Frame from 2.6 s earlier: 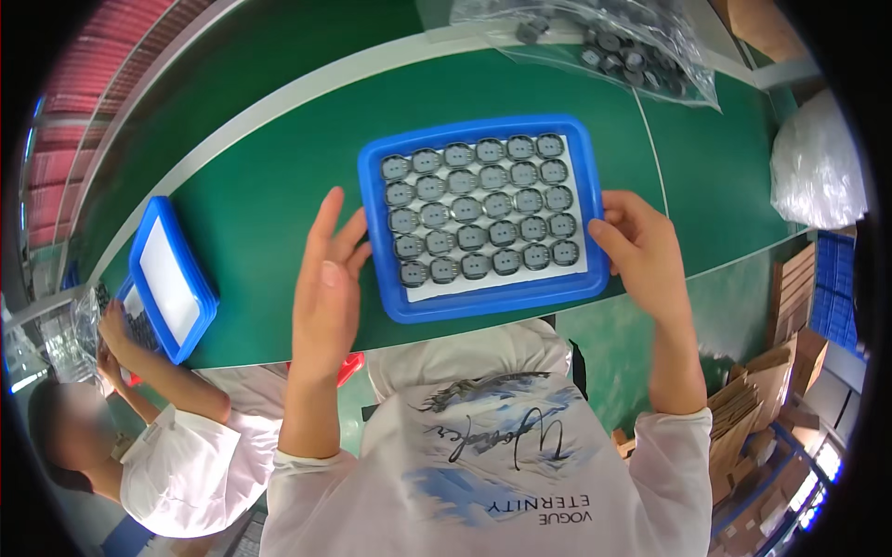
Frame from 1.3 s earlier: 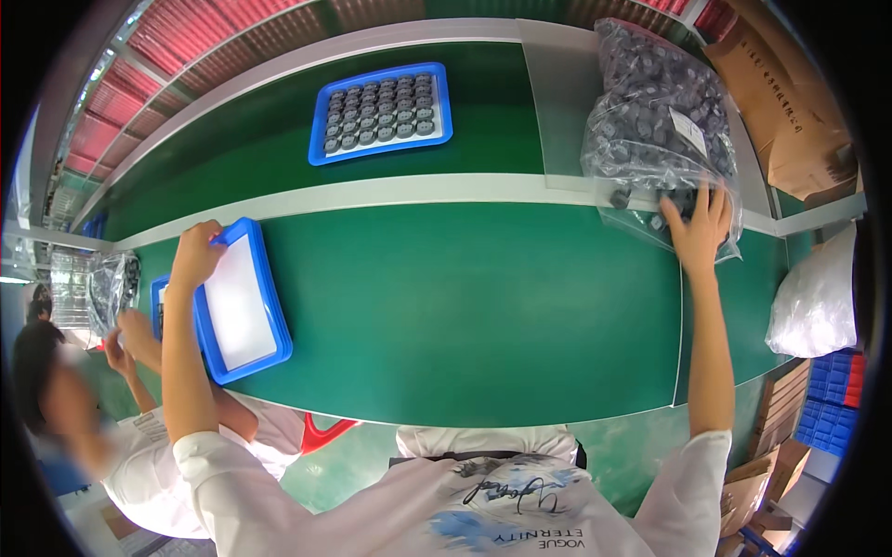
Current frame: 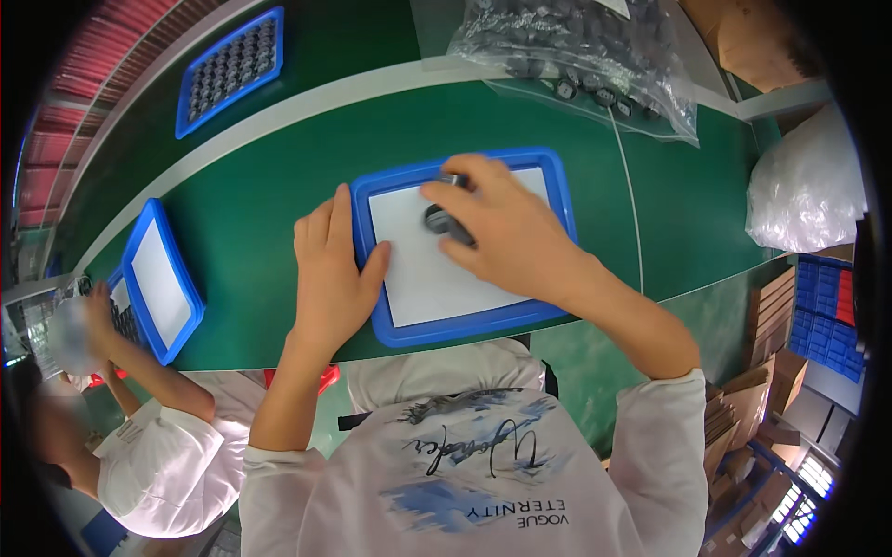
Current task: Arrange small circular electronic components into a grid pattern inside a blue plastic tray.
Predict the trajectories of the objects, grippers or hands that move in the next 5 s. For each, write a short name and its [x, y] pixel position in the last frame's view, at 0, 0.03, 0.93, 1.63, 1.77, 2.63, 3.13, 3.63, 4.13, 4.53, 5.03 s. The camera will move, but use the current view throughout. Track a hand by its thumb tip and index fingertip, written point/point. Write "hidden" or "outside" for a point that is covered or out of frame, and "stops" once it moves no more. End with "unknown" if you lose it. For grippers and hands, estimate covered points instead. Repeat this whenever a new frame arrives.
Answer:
round gray component: hidden hidden [403, 241] [403, 241] [403, 241] [395, 250] [386, 221] hidden hidden hidden hidden
round gray component: hidden hidden [417, 242] [417, 242] [417, 242] [414, 239] [402, 220] hidden hidden hidden hidden
round gray component: hidden hidden hidden hidden hidden hidden hidden [473, 223] [457, 204] [444, 189] [441, 182]
round gray component: hidden hidden hidden hidden hidden [487, 170] [487, 170] [513, 173] [511, 202] [508, 202] [465, 177]
left hand: [365, 243]/[343, 187] [370, 246]/[348, 189] [411, 265]/[421, 251] [380, 221]/[374, 209] [376, 214]/[371, 199] [390, 267]/[389, 250] [381, 242]/[382, 227] [411, 241]/[420, 217] [446, 216]/[461, 202] [426, 202]/[437, 195] [436, 198]/[431, 182]
right hand: [460, 235]/[440, 190] [458, 244]/[438, 197] [467, 218]/[446, 197] [432, 208]/[426, 204] [429, 209]/[422, 199] [443, 251]/[431, 227] [435, 234]/[427, 230] [487, 189]/[466, 166] [533, 198]/[519, 176] [518, 213]/[515, 195] [483, 195]/[478, 182]

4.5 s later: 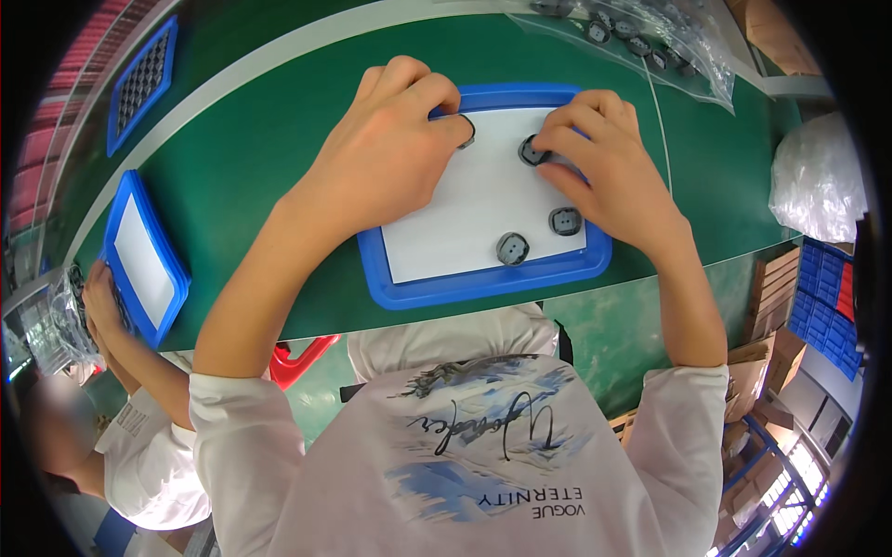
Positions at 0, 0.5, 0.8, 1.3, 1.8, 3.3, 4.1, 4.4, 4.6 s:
round gray component: [534, 149] [483, 120] [479, 121] [484, 121] [482, 120] hidden [492, 133] [487, 118] [482, 121]
round gray component: [511, 248] [511, 248] [511, 248] [511, 248] [511, 248] hidden [530, 171] stops
round gray component: [564, 221] [564, 221] [564, 221] [564, 221] [564, 221] [551, 116] stops
left hand: [438, 146]/[451, 138] [449, 142]/[444, 124] [422, 175]/[426, 124] [400, 183]/[405, 117] [392, 179]/[405, 100] [504, 136]/[508, 123] [483, 145]/[495, 125] [475, 131]/[489, 109] [468, 136]/[492, 106]
right hand: [545, 162]/[544, 142] [504, 141]/[499, 125] [494, 145]/[489, 125] [500, 143]/[496, 118] [503, 141]/[496, 125] [561, 136]/[559, 124] [542, 203]/[546, 189] [541, 196]/[540, 179] [536, 194]/[539, 175]

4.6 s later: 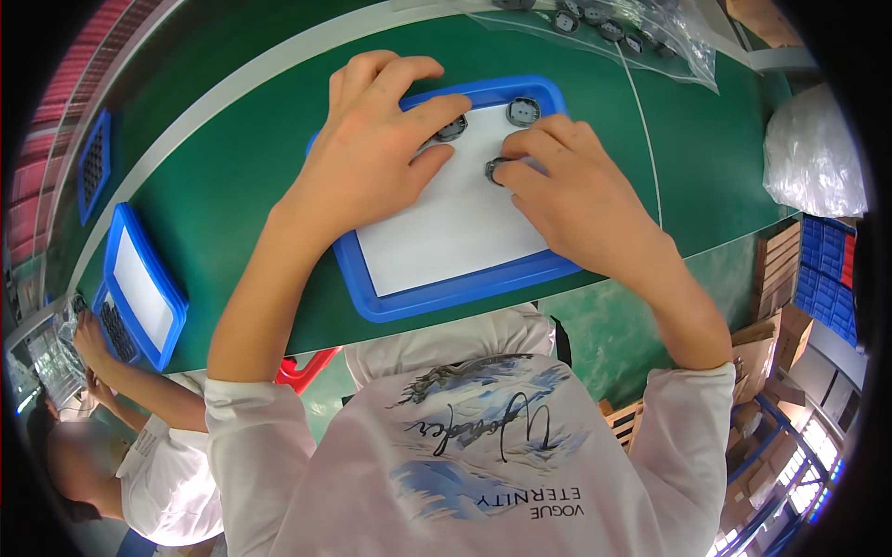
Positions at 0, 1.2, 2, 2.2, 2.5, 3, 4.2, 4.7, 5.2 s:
round gray component: [499, 170] [483, 118] [470, 127] stops
round gray component: [523, 111] hidden [517, 114] [517, 110] hidden hidden [494, 128] stops
left hand: [437, 144]/[457, 111] [401, 164]/[428, 93] unknown
right hand: [512, 196]/[512, 176] [502, 137]/[496, 127] [542, 130]/[531, 119] [542, 128]/[529, 115] [487, 136]/[456, 84] [444, 146]/[403, 79] [525, 282]/[524, 289] [598, 90]/[628, 48] [544, 59]/[557, 21]

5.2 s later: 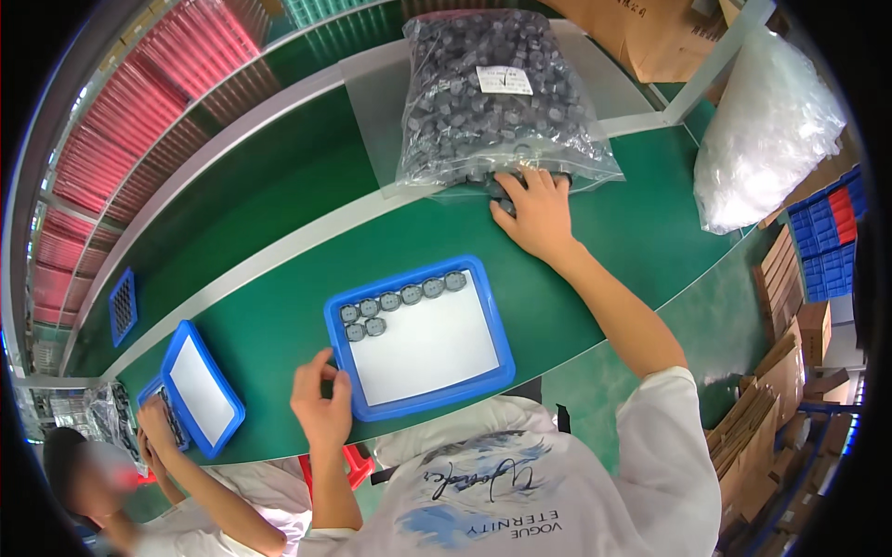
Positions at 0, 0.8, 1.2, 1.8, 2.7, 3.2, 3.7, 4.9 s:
round gray component: hidden hidden hidden [295, 318] [370, 361] [368, 348] hidden [363, 347]
round gray component: hidden hidden [576, 206] [610, 233] [401, 356] [388, 343] hidden [383, 340]
round gray component: hidden hidden hidden [483, 250] [483, 250] [483, 250] [489, 250] [369, 365]
round gray component: hidden [574, 274] [574, 274] [574, 274] [574, 274] [574, 274] [579, 274] [518, 312]
left hand: [334, 374]/[323, 350] [496, 224]/[499, 218] [487, 213]/[495, 200] [288, 313]/[285, 308] [364, 379]/[363, 371] [364, 365]/[361, 356] [464, 276]/[468, 263] [373, 379]/[367, 373]
right hand: [495, 209]/[498, 175] [561, 235]/[564, 208] [568, 204]/[569, 191] [615, 245]/[615, 229] [421, 367]/[414, 363] [403, 356]/[399, 350] [579, 284]/[587, 265] [529, 325]/[525, 316]

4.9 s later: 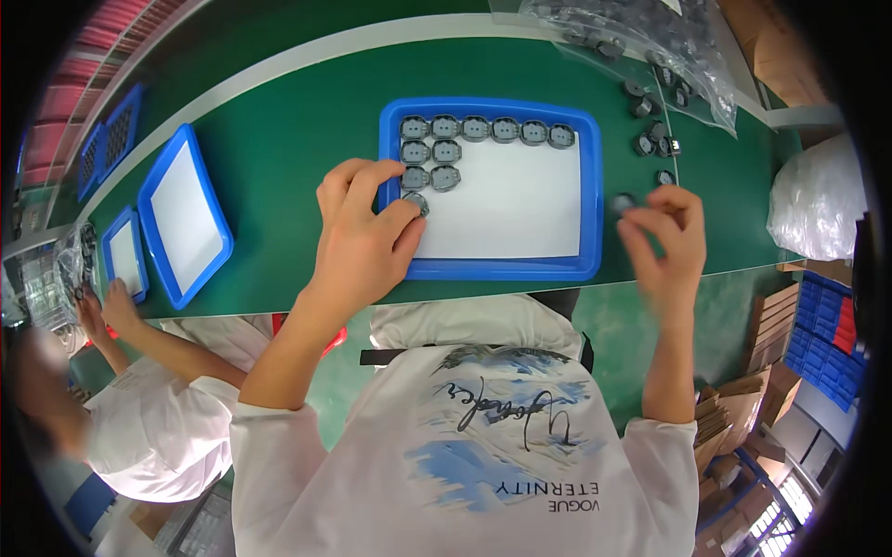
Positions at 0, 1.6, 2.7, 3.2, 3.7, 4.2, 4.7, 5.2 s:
round gray component: [623, 205] [450, 206] stops
round gray component: [665, 178] [666, 202] [450, 233] stops
round gray component: hidden hidden hidden hidden [666, 128] [658, 199] [651, 202] [577, 188]
left hand: [413, 226]/[410, 215] [598, 151]/[608, 142] [434, 256]/[438, 225] [436, 241]/[434, 208] [643, 107]/[630, 90] [639, 128]/[636, 119] [628, 132]/[633, 120] [502, 188]/[512, 172]
right hand: [625, 225]/[630, 213] [659, 224]/[666, 212] [480, 199]/[470, 187] [471, 195]/[470, 180] [663, 130]/[674, 116] [659, 204]/[667, 189] [650, 218]/[657, 206] [592, 207]/[595, 198]

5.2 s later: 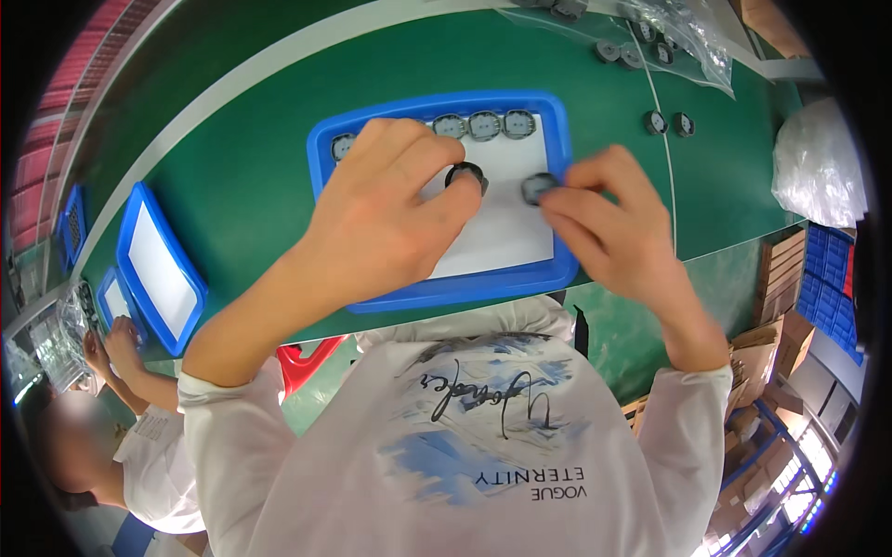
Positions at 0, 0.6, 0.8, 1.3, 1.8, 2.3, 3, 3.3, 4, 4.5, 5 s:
round gray component: [466, 178] [426, 161] [429, 156] [425, 163] stops
round gray component: [539, 188] [462, 158] stops
round gray component: hidden hidden hidden hidden [362, 46] [299, 97] [502, 167] [498, 151] stops
round gray component: [655, 123] [655, 123] [655, 123] [651, 131] [625, 158] [629, 157] [546, 165] [524, 149] stops
round gray component: hidden hidden hidden hidden [511, 66] [511, 66] [511, 66] [511, 66] [500, 70] [394, 64] [442, 206]
round gray component: [683, 124] [683, 124] [683, 124] [683, 124] [683, 124] [683, 124] [683, 124] [683, 124] [654, 159] [630, 139] [507, 213]
left hand: [452, 201]/[457, 185] [428, 185]/[427, 174] [420, 180]/[422, 164] [609, 56]/[596, 38] [368, 50]/[363, 36] [293, 114]/[298, 86] [466, 196]/[477, 182] [481, 173]/[474, 173] [485, 63]/[491, 54] [382, 82]/[383, 65] [418, 230]/[422, 214]
right hand: [563, 203]/[564, 196] [481, 177]/[482, 175] [479, 173]/[479, 168] [645, 145]/[649, 112] [621, 178]/[624, 161] [633, 176]/[637, 164] [566, 186]/[565, 177] [540, 172]/[541, 165] [654, 169]/[655, 140] [631, 163]/[635, 150] [539, 225]/[528, 214]

